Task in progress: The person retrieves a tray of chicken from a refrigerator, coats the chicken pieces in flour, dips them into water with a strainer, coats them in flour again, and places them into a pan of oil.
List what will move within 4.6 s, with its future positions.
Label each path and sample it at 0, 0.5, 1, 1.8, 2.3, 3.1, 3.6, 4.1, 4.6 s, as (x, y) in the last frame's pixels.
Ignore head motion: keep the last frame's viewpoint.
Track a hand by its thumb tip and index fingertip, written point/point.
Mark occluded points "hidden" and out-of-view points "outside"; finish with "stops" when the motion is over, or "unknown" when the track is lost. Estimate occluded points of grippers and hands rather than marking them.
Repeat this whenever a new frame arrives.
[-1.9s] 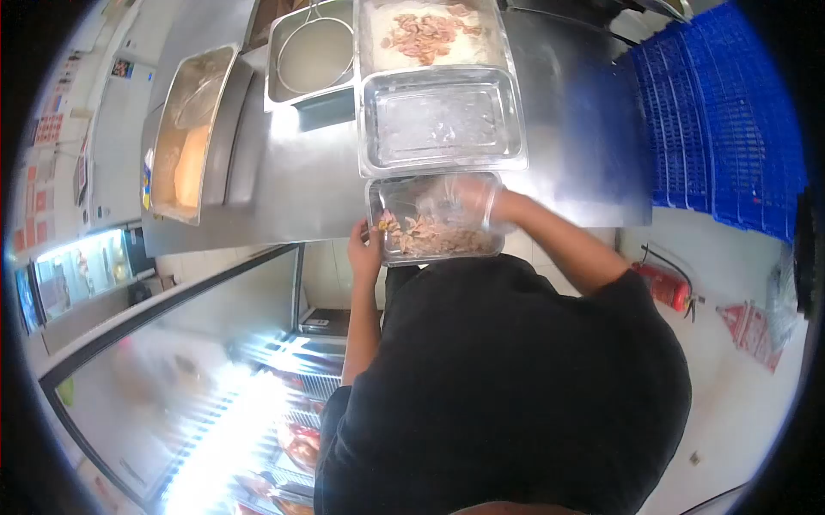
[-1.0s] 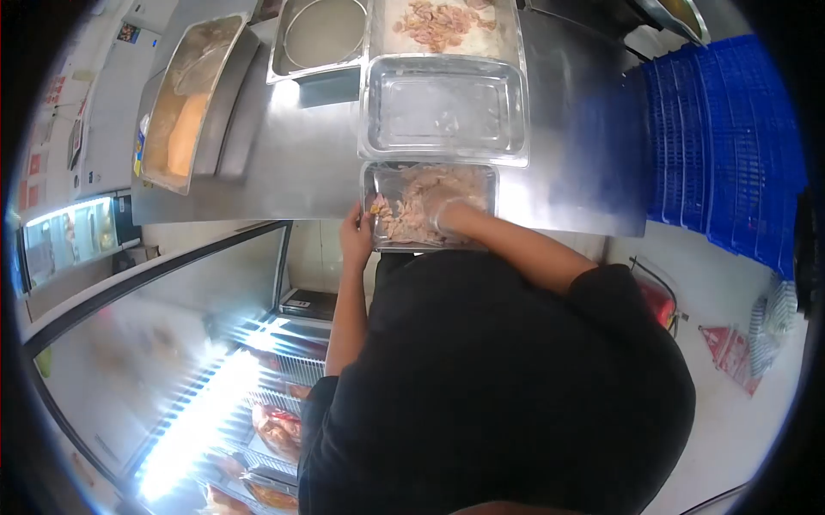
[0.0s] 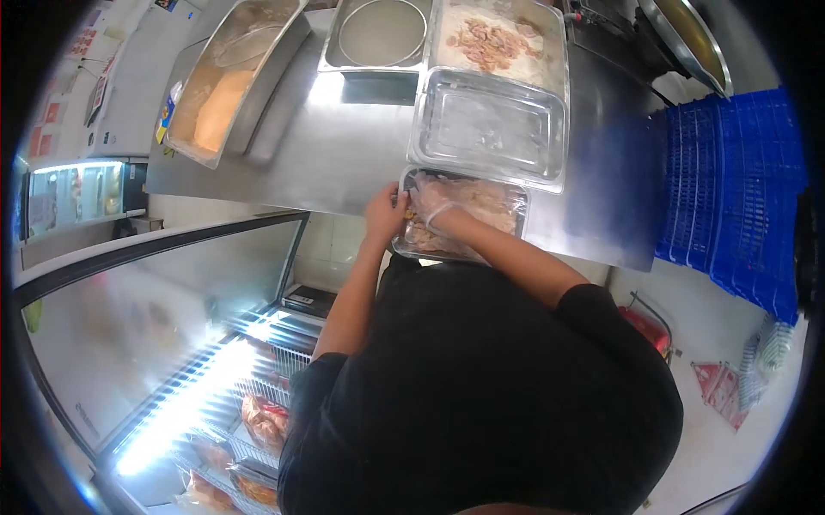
steel tray of raw chicken: (462, 216) (463, 221) (462, 221) (384, 210) (358, 191) (361, 194) (332, 212) (238, 240) (162, 234)
clear plastic wrap: (425, 191) (433, 198) (537, 232) (465, 215) (414, 225) (418, 221) (395, 223) (304, 231) (199, 229)
glass refrigerator door: (161, 315) (161, 315) (161, 315) (161, 315) (161, 315) (129, 350) (199, 457) stops
left hand: (405, 194)/(399, 186) (410, 187)/(400, 184) (407, 189)/(396, 183) (322, 185)/(316, 180) (270, 156)/(267, 149) (252, 235)/(219, 262) (309, 264)/(291, 249) (213, 287)/(205, 276) (152, 274)/(150, 272)
right hand: (416, 196)/(422, 187) (447, 207)/(449, 209) (550, 241)/(550, 246) (489, 208)/(478, 212) (417, 209)/(415, 222) (408, 208)/(411, 213) (376, 209)/(385, 212) (284, 217)/(290, 216) (187, 213)/(195, 211)

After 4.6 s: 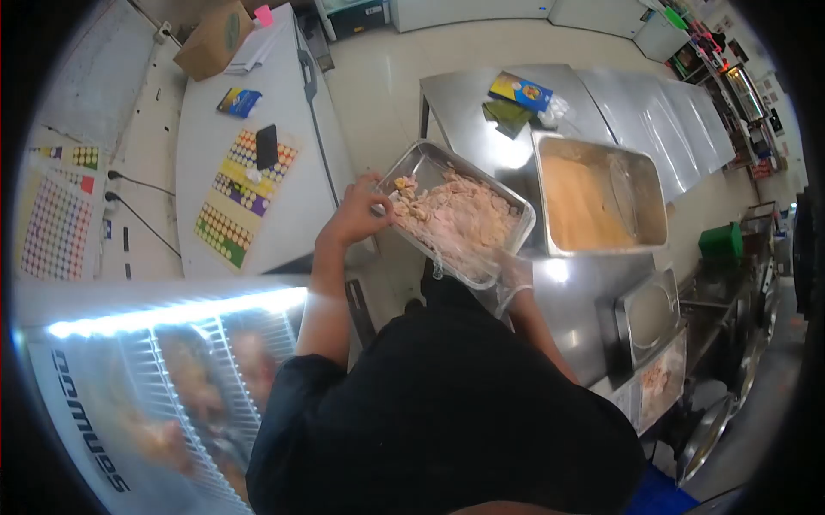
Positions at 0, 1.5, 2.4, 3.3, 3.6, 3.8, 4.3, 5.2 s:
steel tray of raw chicken: (454, 214) (431, 5) outside outside outside outside outside outside
clear plastic wrap: (483, 273) (433, 4) outside outside outside outside outside outside
left hand: (390, 218)/(387, 211) outside outside outside outside outside outside outside
right hand: (498, 251)/(495, 249) outside/(448, 2) outside outside outside outside outside outside

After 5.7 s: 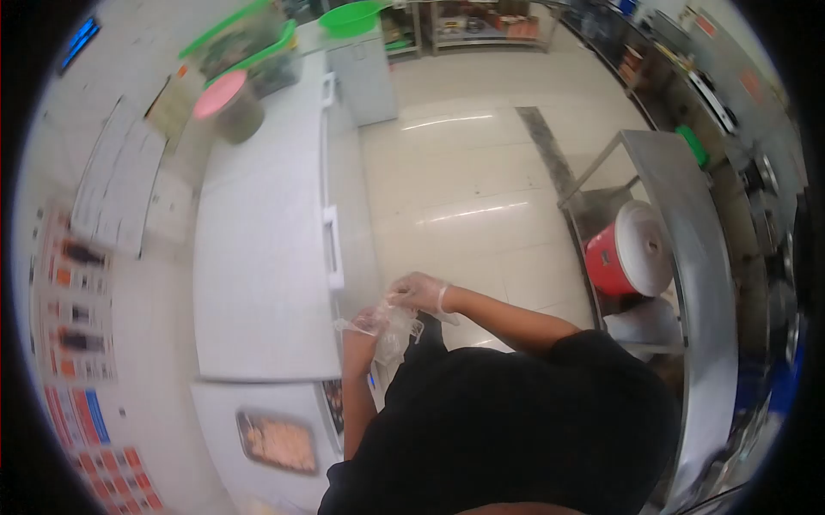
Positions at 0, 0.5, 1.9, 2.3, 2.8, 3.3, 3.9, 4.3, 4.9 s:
clear plastic wrap: (391, 326) (469, 119) (621, 34) (647, 42) (674, 48) (701, 69) (723, 93) (718, 100) (705, 119)
left hand: (385, 322)/(382, 313) (470, 114)/(469, 108) (621, 36)/(622, 41) (649, 43)/(649, 46) (675, 48)/(674, 51) (700, 66)/(698, 70) (723, 90)/(724, 93) (718, 99)/(718, 101) (703, 114)/(703, 119)
right hand: (390, 300)/(392, 303) (476, 120)/(474, 123) (626, 33)/(626, 35) (656, 42)/(655, 43) (678, 50)/(678, 52) (703, 68)/(703, 70) (724, 95)/(724, 97) (724, 103)/(722, 104) (661, 88)/(659, 89)

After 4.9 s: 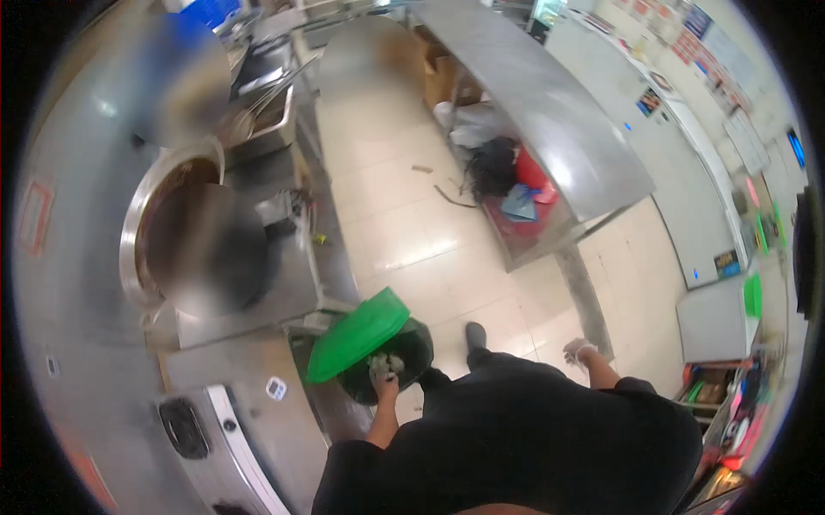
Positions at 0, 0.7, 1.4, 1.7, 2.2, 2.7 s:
left hand: (398, 375)/(389, 371) (517, 337)/(505, 341) (474, 262)/(466, 267) (421, 194)/(420, 200) (382, 135)/(381, 142) (343, 115)/(342, 121)
right hand: (564, 355)/(563, 355) (632, 338)/(633, 339) (638, 274)/(640, 276) (661, 207)/(666, 208) (532, 57)/(536, 54) outside

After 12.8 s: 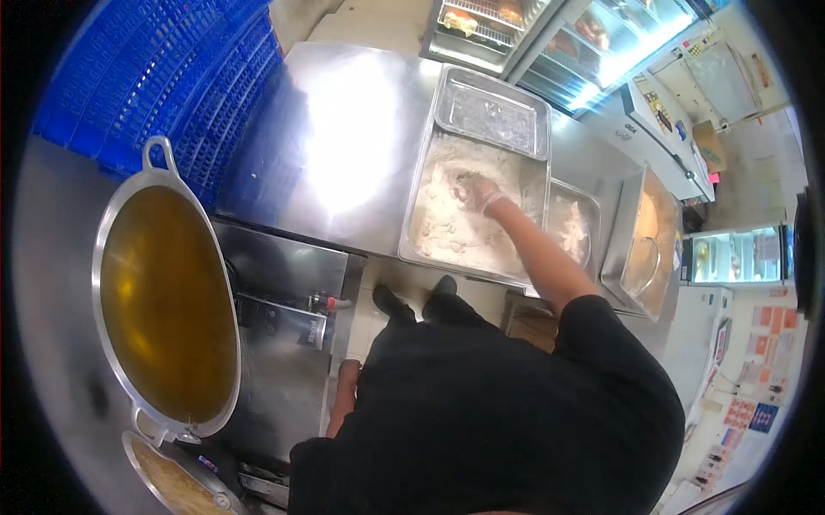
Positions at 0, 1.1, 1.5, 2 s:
bunch of chicken pieces: (462, 193) (483, 198) (486, 195) (565, 210)
right hand: (464, 200)/(467, 187) (480, 208)/(486, 193) (488, 208)/(491, 195) (567, 223)/(567, 206)

